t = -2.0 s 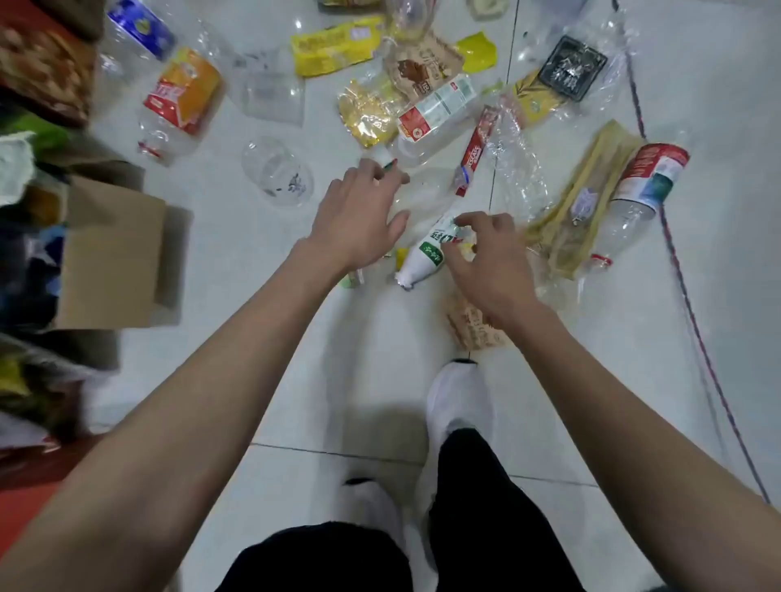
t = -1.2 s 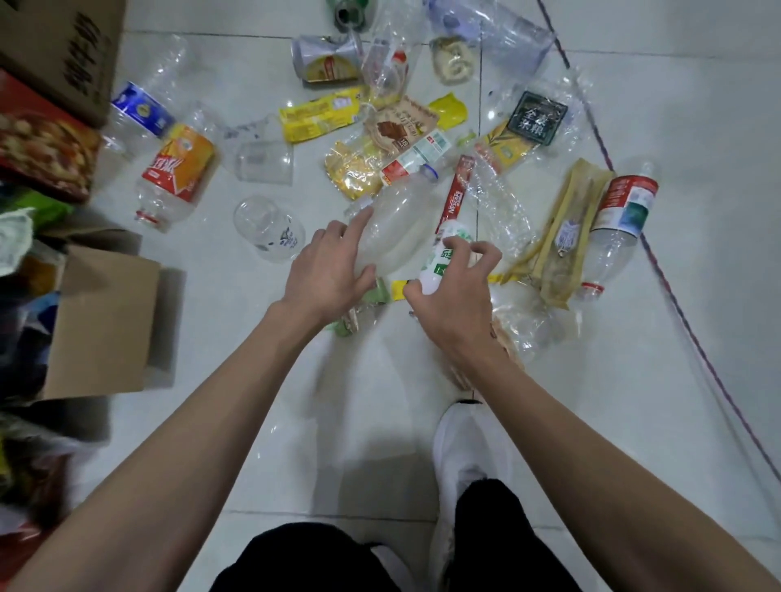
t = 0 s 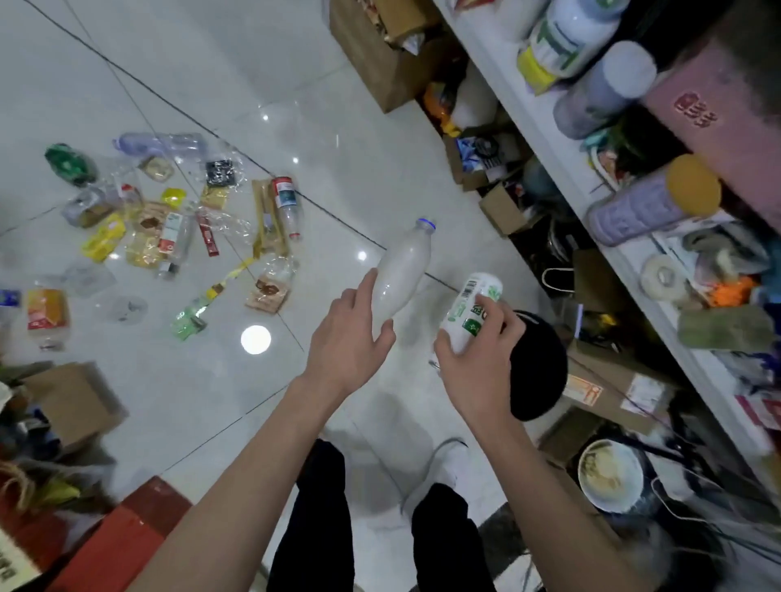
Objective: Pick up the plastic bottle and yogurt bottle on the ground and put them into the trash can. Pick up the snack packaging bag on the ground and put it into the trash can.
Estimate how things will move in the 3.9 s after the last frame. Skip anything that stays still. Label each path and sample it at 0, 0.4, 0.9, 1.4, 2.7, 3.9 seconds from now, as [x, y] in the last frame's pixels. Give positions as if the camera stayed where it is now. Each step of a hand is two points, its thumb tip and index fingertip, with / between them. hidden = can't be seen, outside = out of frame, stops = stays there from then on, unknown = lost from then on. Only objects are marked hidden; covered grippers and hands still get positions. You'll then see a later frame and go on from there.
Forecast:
translucent bottle with blue neck: [402, 271] [522, 351] [529, 363] hidden hidden hidden
white and green yogurt bottle: [467, 316] [536, 394] [491, 344] stops
small green snack wrapper: [192, 320] [192, 320] [192, 320] [192, 320] [198, 304] [186, 286]
brown and clear snack wrapper: [270, 288] [270, 288] [270, 288] [270, 288] [260, 291] [241, 277]
left hand: [389, 319]/[370, 267] [515, 380]/[498, 349] [514, 374]/[501, 358] [430, 322]/[416, 302] [206, 309]/[189, 301] [181, 294]/[183, 290]
right hand: [442, 335]/[479, 300] [553, 402]/[577, 389] [543, 397]/[556, 387] [472, 341]/[485, 317] [249, 300]/[255, 280] [228, 277]/[230, 268]

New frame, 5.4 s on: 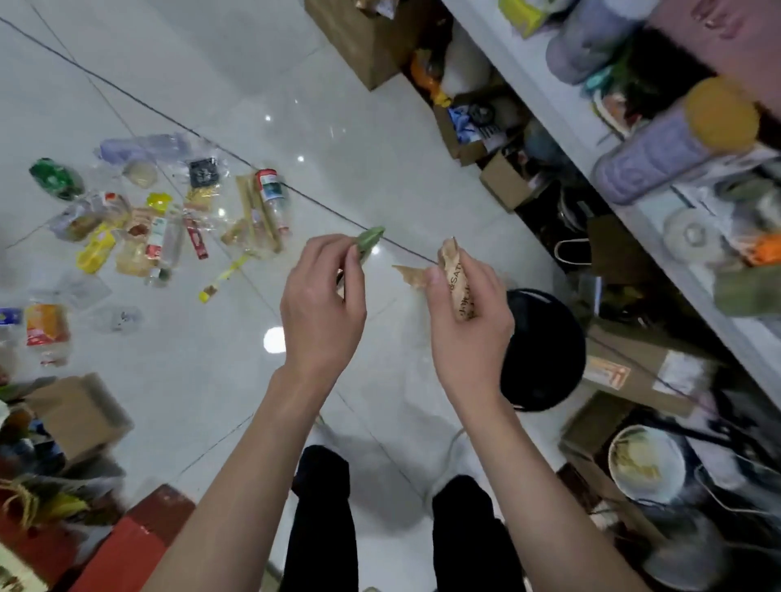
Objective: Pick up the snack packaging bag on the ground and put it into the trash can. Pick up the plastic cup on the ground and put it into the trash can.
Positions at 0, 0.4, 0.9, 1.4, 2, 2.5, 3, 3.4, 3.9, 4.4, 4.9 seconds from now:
small green snack wrapper: [366, 242] [566, 340] [564, 371] hidden hidden hidden hidden hidden hidden hidden hidden
brown and clear snack wrapper: [454, 278] [636, 368] [573, 373] hidden hidden hidden hidden hidden hidden hidden hidden
clear plastic cup with blue print: [120, 319] [120, 319] [120, 319] [120, 319] [120, 319] [120, 319] [120, 319] [120, 319] [110, 307] [54, 309] outside
clear bottle with white-red label and green neck band: [162, 244] [162, 244] [162, 244] [162, 244] [162, 244] [162, 244] [162, 244] [162, 244] [152, 254] [87, 252] [56, 209]
left hand: [344, 252]/[353, 249] [556, 347]/[556, 344] [556, 338]/[551, 323] [460, 284]/[455, 264] [40, 287]/[19, 261] [45, 297]/[20, 285] [119, 307]/[91, 303] [129, 309]/[98, 302] [109, 302]/[77, 298] [42, 302]/outside outside
right hand: [437, 269]/[442, 250] [632, 357]/[620, 342] [599, 358]/[608, 341] [522, 297]/[536, 272] [172, 265]/[185, 228] [110, 244]/[115, 219] [139, 263]/[133, 246] [160, 290]/[143, 269] [137, 281]/[130, 264] [56, 263]/[66, 246] outside/[20, 168]

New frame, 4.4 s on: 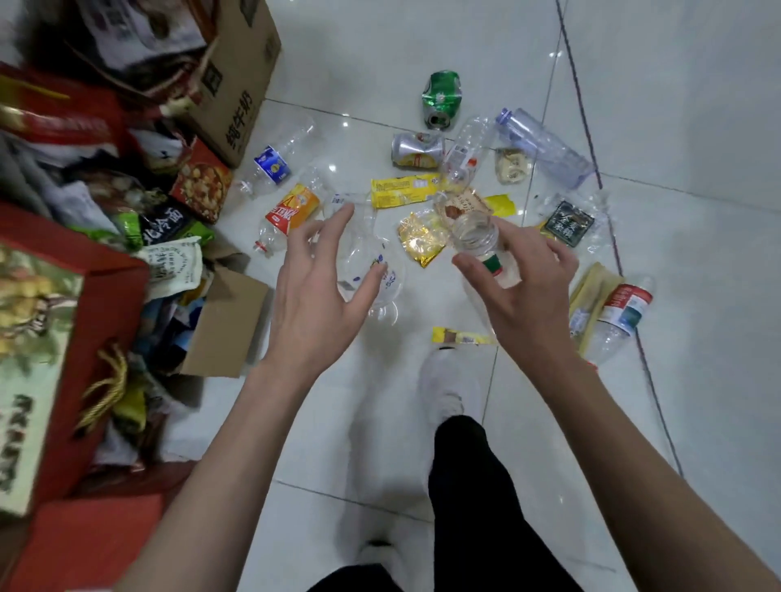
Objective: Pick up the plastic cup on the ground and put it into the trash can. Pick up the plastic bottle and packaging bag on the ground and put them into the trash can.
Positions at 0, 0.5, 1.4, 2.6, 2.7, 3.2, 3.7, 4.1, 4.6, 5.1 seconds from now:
clear plastic cup with blue print: [366, 269] hidden outside hidden hidden hidden hidden hidden hidden hidden
clear bottle with white-red label and green neck band: [491, 262] outside outside outside stops
long tan bread bag: [589, 305] [589, 305] [589, 305] [589, 305] [589, 305] [589, 305] [589, 305] [584, 317] [581, 315] [759, 370]
water bottle with red and green label: [620, 317] [620, 317] [620, 317] [620, 317] [620, 317] [620, 317] [620, 317] [627, 328] [639, 336] outside

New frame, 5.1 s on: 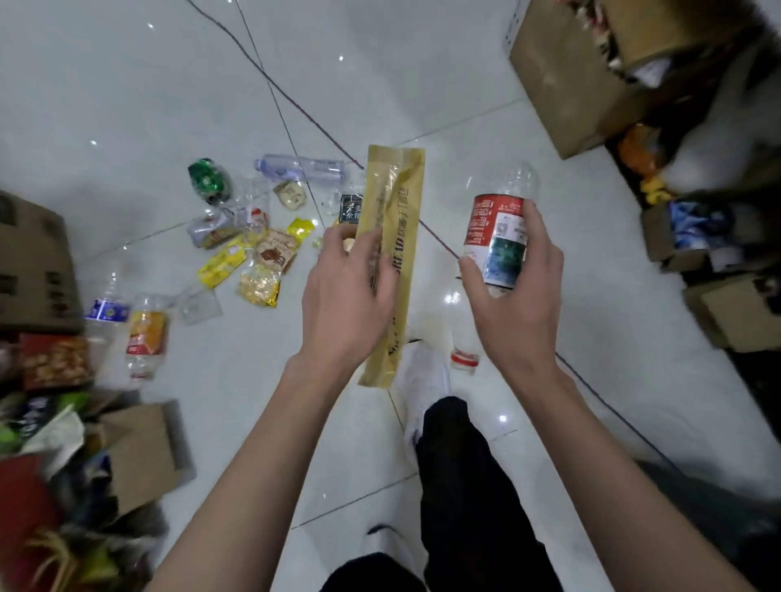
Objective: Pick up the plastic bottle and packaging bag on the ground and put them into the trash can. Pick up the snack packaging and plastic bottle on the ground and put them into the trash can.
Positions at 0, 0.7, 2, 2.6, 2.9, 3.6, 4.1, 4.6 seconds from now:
long tan bread bag: [389, 264] [758, 553] outside stops
water bottle with red and green label: [492, 259] outside outside stops
left hand: [386, 251]/[383, 229] outside outside [543, 582]/[515, 508] [226, 487]/[221, 430] [198, 248]/[184, 231] [272, 267]/[253, 252] [282, 273]/[262, 255]
right hand: [465, 264]/[528, 208] outside outside outside [432, 481]/[489, 388] [305, 249]/[325, 206] [322, 258]/[335, 234] [329, 268]/[334, 240]

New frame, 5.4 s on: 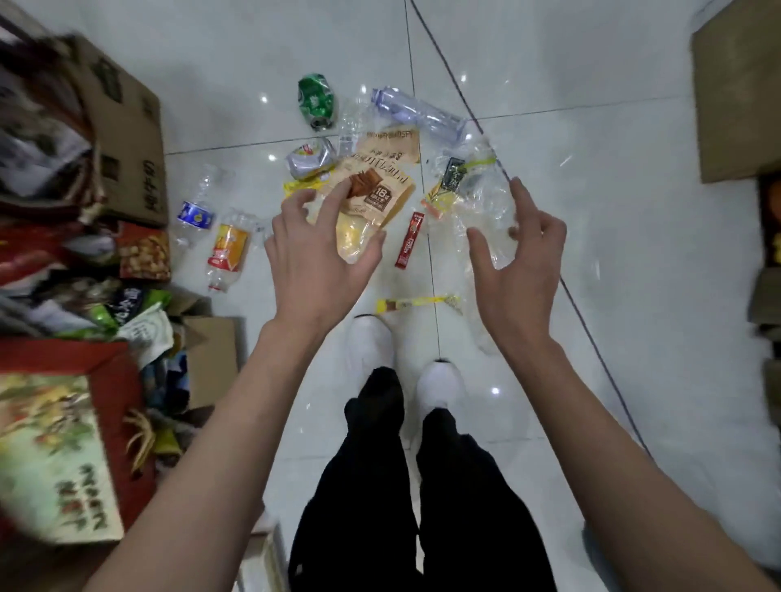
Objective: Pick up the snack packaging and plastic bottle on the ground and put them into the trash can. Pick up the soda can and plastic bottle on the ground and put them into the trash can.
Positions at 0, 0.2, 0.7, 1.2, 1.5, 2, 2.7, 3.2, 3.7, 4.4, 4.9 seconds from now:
brown chocolate snack wrapper: [369, 189] [387, 174] outside outside outside outside hidden hidden hidden hidden hidden
crushed clear bottle with yellow-green neck ring: [486, 238] [542, 271] outside outside outside outside hidden hidden hidden hidden hidden
left hand: [378, 232]/[344, 183] [399, 247]/[343, 169] outside outside outside outside outside outside outside [217, 117]/[197, 97] [294, 139]/[280, 122]
right hand: [476, 232]/[518, 184] [545, 269]/[623, 191] outside outside outside outside outside outside outside/[543, 589] [370, 106]/[407, 49] [349, 136]/[364, 111]

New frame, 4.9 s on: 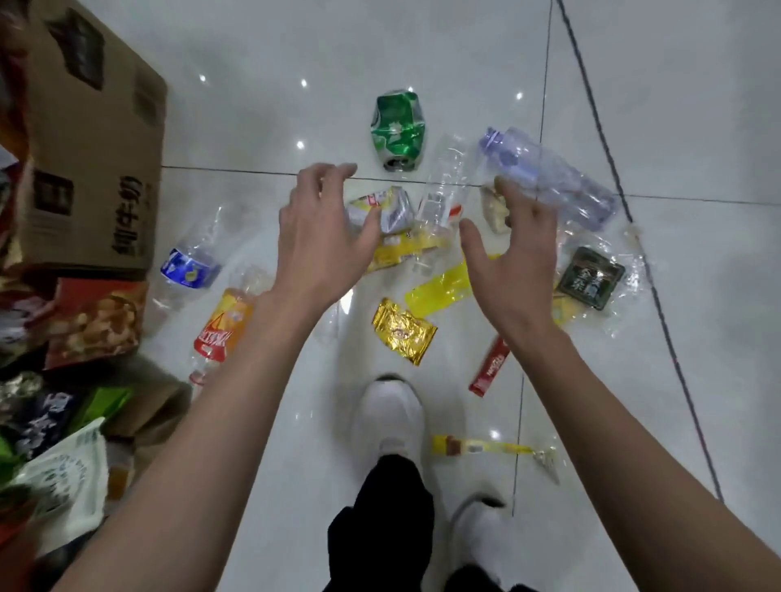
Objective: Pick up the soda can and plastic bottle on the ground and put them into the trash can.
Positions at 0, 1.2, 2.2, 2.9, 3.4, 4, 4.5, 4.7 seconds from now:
silver and yellow soda can: [382, 211] [443, 221] hidden outside outside outside hidden hidden
clear bottle with red barcode label: [444, 199] [623, 257] hidden outside outside outside stops
left hand: [373, 211]/[351, 173] [543, 318]/[422, 124] unknown
right hand: [468, 222]/[499, 182] [704, 249]/outside unknown

